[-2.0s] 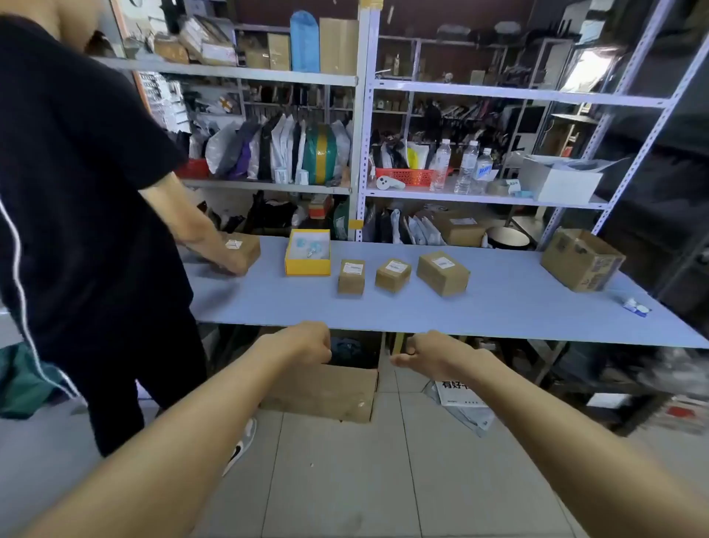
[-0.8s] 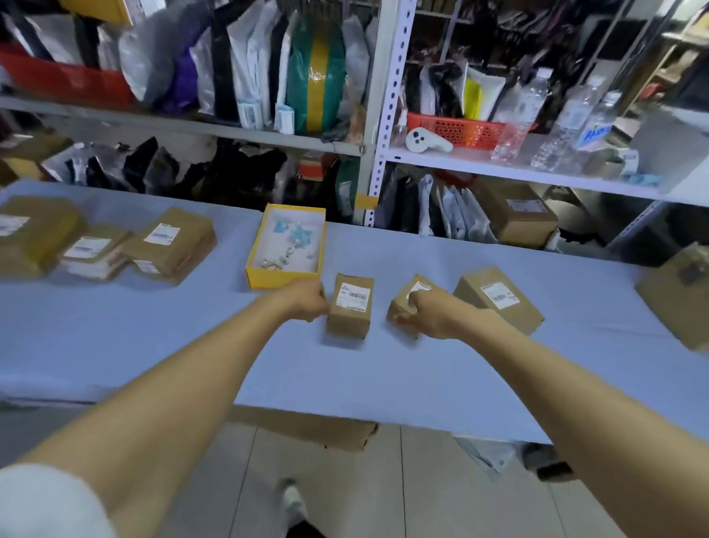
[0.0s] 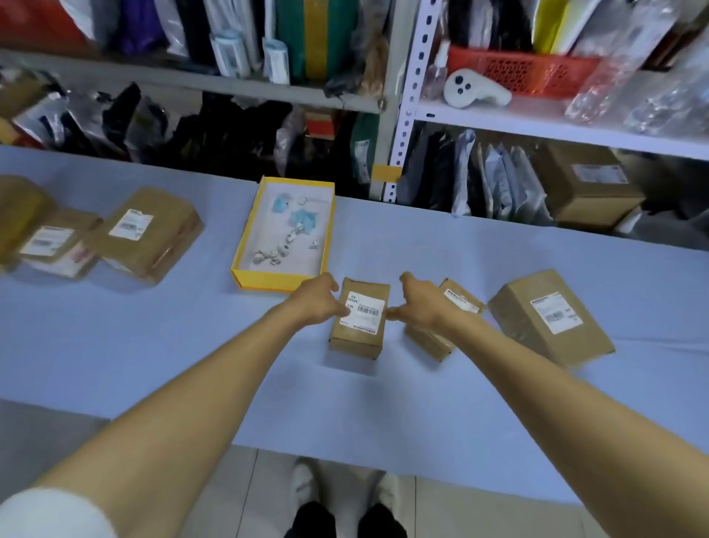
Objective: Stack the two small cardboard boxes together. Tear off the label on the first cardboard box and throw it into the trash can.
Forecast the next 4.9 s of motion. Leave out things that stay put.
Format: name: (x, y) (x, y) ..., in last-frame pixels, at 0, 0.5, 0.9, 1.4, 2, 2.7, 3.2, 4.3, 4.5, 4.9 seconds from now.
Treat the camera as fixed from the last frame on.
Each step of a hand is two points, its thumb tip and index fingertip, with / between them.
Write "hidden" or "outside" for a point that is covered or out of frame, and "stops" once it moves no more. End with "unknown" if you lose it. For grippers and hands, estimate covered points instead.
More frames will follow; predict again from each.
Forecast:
small brown cardboard box: (360, 318) (363, 314) (365, 307) (376, 320) (370, 337) stops
white shipping label: (362, 312) (363, 313) (367, 309) (377, 327) (370, 341) stops
left hand: (350, 309)/(335, 288) (357, 334)/(345, 306) (359, 334)/(348, 300) (367, 354)/(358, 315) (363, 362)/(345, 313) (362, 367)/(358, 320) (369, 371)/(352, 325) (357, 331)/(355, 326) (355, 324)/(354, 324) (353, 320)/(350, 323)
right hand: (383, 310)/(402, 283) (355, 338)/(377, 307) (368, 339)/(387, 292) (372, 357)/(392, 311) (369, 370)/(385, 320) (376, 374)/(390, 321) (378, 376)/(394, 321) (382, 380)/(394, 324) stops

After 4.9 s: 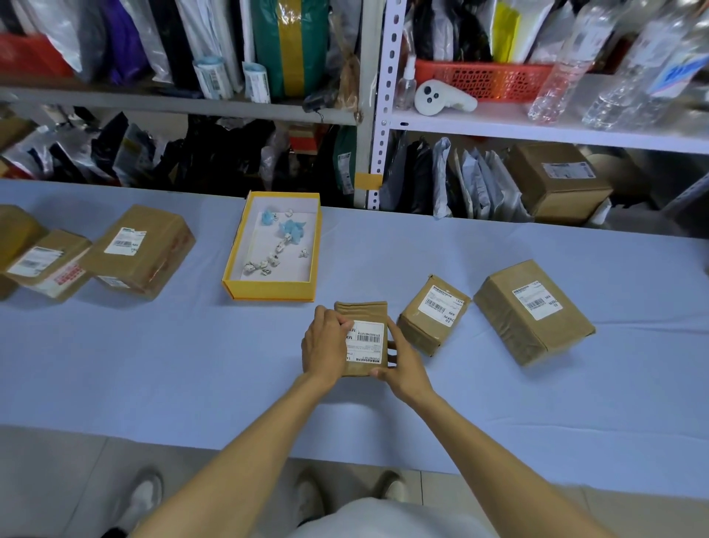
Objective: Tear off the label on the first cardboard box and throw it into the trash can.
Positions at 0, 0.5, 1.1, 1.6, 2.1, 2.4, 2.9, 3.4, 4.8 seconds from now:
left hand: (343, 319)/(341, 323) (344, 338)/(350, 330) (351, 327)/(348, 331) (351, 334)/(347, 331) (359, 333)/(353, 337) (357, 333)/(353, 337) (350, 349)/(353, 326) (349, 342)/(346, 341) (358, 344)/(354, 343)

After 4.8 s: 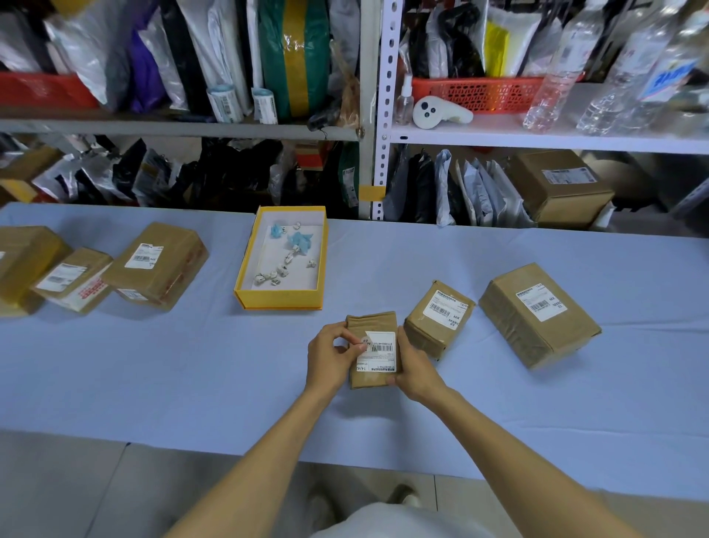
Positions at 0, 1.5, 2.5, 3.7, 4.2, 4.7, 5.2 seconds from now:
left hand: (364, 347)/(359, 346) (365, 345)/(361, 348) (367, 346)/(364, 354) (351, 330)/(322, 305) (368, 365)/(370, 340) stops

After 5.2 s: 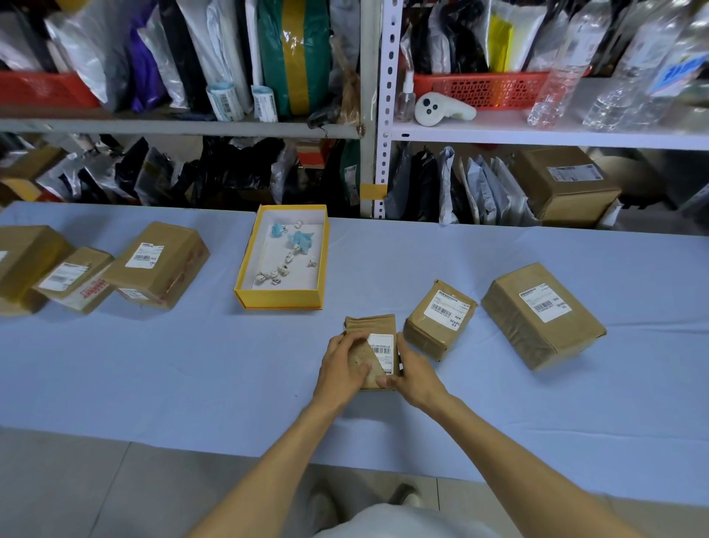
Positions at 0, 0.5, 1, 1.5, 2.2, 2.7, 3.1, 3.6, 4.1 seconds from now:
left hand: (365, 366)/(370, 335) (369, 371)/(353, 318) (369, 371)/(335, 319) (368, 375)/(347, 328) (370, 378)/(346, 327) (369, 378)/(345, 329) (369, 378)/(345, 328) (370, 378)/(345, 327) (363, 358)/(362, 321)
right hand: (377, 381)/(391, 334) (381, 379)/(390, 321) (385, 373)/(385, 343) (388, 377)/(387, 330) (386, 376)/(385, 333) (386, 373)/(387, 333) (386, 376)/(386, 333) (388, 370)/(399, 345) (386, 364)/(392, 341)

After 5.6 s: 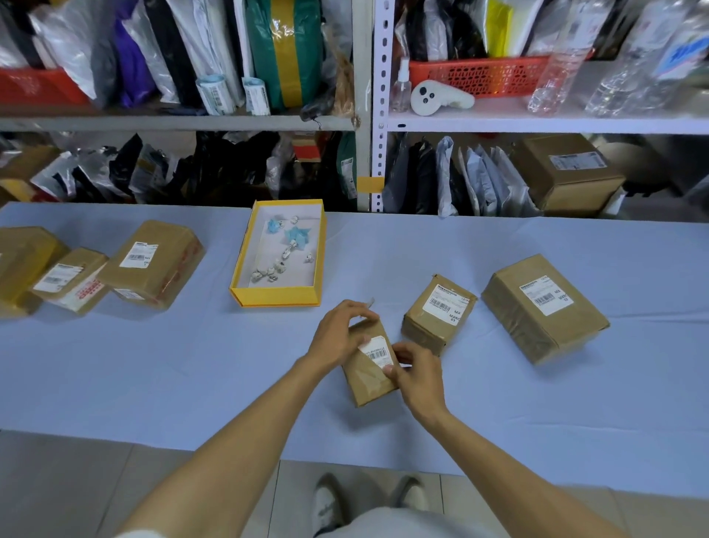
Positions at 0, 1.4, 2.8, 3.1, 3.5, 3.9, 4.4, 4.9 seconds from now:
white shipping label: (377, 353) (382, 356) (381, 365) (381, 368) (376, 369) (379, 370) (378, 376) (386, 370)
left hand: (365, 339)/(377, 317) (381, 330)/(381, 333) (379, 339)/(385, 346) (378, 341)/(386, 348) (367, 340)/(377, 346) (371, 342)/(380, 348) (370, 351)/(377, 356) (377, 347)/(382, 350)
right hand: (386, 367)/(386, 351) (390, 370)/(385, 353) (374, 412)/(392, 323) (372, 412)/(390, 322) (375, 402)/(391, 342) (370, 411)/(395, 332) (370, 413)/(398, 331) (379, 396)/(407, 331)

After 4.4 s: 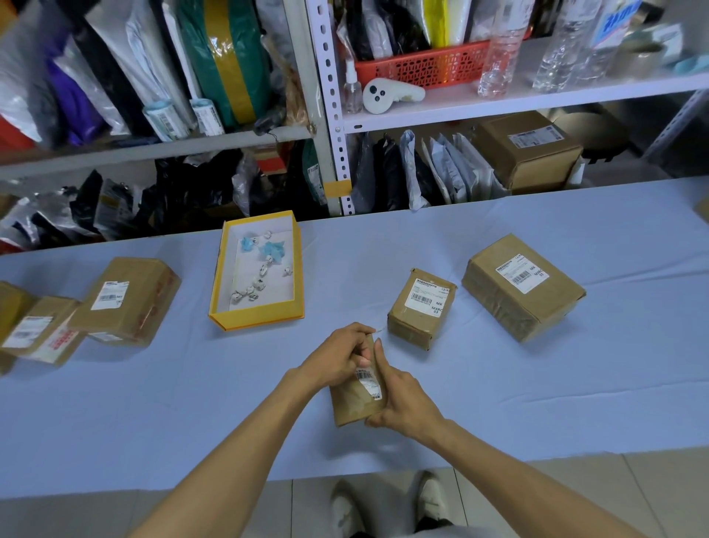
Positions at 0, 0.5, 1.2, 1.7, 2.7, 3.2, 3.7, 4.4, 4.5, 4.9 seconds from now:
small brown cardboard box: (357, 384) (366, 373) (363, 375) (363, 373) (363, 365) (369, 357) (365, 353) stops
white shipping label: (369, 382) (376, 374) (374, 368) (373, 367) (374, 365) (378, 339) (342, 322) (318, 335) (329, 357) (330, 363)
left hand: (358, 357)/(364, 361) (363, 352)/(369, 355) (367, 360)/(371, 347) (367, 352)/(363, 352) (369, 353)/(364, 355) (368, 333)/(365, 336) (332, 327)/(326, 327) (342, 357)/(336, 341) (358, 368)/(343, 347) (362, 380)/(343, 358)
right hand: (365, 420)/(382, 333) (373, 401)/(391, 332) (378, 406)/(383, 330) (379, 403)/(381, 326) (376, 397)/(385, 322) (383, 385)/(387, 332) (379, 379)/(393, 323) (379, 383)/(373, 333) (362, 382)/(371, 337) (351, 384)/(382, 309)

